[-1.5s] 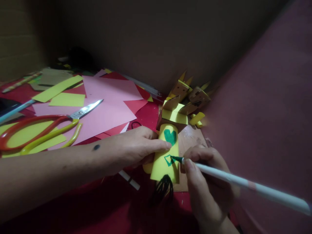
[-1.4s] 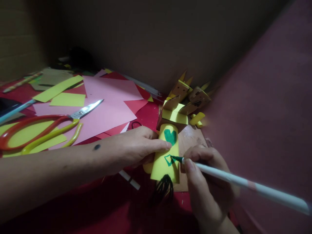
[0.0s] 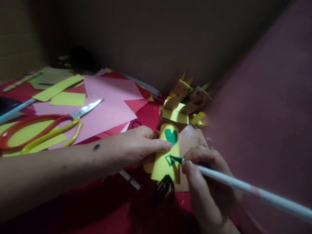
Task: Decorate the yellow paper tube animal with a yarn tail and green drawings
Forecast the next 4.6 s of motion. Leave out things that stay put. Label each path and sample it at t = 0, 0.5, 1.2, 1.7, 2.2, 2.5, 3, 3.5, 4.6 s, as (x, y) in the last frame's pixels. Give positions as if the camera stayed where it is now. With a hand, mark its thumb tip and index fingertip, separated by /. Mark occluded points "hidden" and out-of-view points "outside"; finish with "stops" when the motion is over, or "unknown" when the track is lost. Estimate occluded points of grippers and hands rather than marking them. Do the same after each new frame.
white marker with green tip: (241, 186) (238, 191) (240, 192) (240, 190) (243, 190) (243, 192) (239, 189) (240, 189) (243, 185)

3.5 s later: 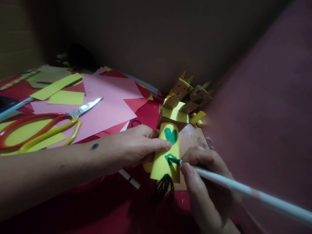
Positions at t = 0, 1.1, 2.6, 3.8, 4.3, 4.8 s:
white marker with green tip: (241, 189) (243, 185) (243, 184) (240, 188) (246, 188) (264, 191)
right hand: (187, 163)/(186, 173) (190, 161)/(189, 173) (189, 161)/(188, 171) (186, 159)/(185, 168) (195, 161)/(193, 173) (205, 162)/(206, 171)

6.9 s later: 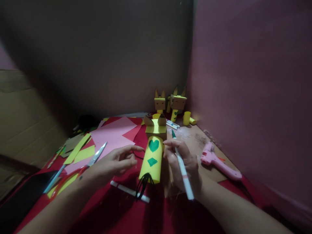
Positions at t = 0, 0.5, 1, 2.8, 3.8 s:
yellow paper tube animal with cardboard head and yarn tail: (153, 151) (153, 151) (153, 151) (139, 141) (134, 145)
white marker with green tip: (182, 165) (186, 166) (189, 139) (180, 139) (171, 153)
left hand: (142, 159)/(144, 152) (143, 166)/(145, 153) (151, 177)/(148, 155) (132, 146)/(131, 138) (134, 146)/(136, 137)
right hand: (168, 150)/(164, 146) (168, 150)/(162, 145) (178, 128)/(180, 122) (168, 143)/(167, 134) (160, 160)/(157, 148)

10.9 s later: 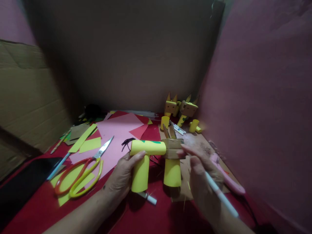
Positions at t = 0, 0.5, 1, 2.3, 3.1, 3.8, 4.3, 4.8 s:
white marker with green tip: (215, 189) (180, 192) (180, 195) (175, 198) (181, 193) (175, 195) (173, 192) (183, 189)
left hand: (148, 151)/(145, 150) (148, 155)/(146, 151) (150, 159)/(146, 156) (150, 158)/(148, 154) stops
right hand: (190, 154)/(183, 147) (163, 170)/(162, 168) (163, 169)/(163, 169) (159, 176)/(159, 175) (164, 170)/(163, 170) (159, 171)/(157, 170) (157, 171)/(156, 171) (165, 166)/(164, 168)

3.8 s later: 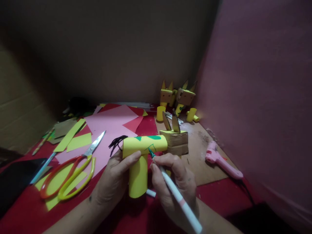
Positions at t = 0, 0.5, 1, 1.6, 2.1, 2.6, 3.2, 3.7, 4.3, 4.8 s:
white marker with green tip: (175, 190) (173, 186) (183, 181) (175, 187) (180, 192) (182, 186) (186, 182) (182, 186) (183, 189) (179, 190)
right hand: (156, 165)/(154, 165) (154, 166)/(153, 165) (163, 158)/(162, 161) (156, 164)/(155, 165) (158, 166)/(157, 167) (161, 163)/(159, 165) (165, 160)/(166, 162) (161, 161)/(160, 164) (161, 163)/(159, 167) (157, 164)/(156, 166)

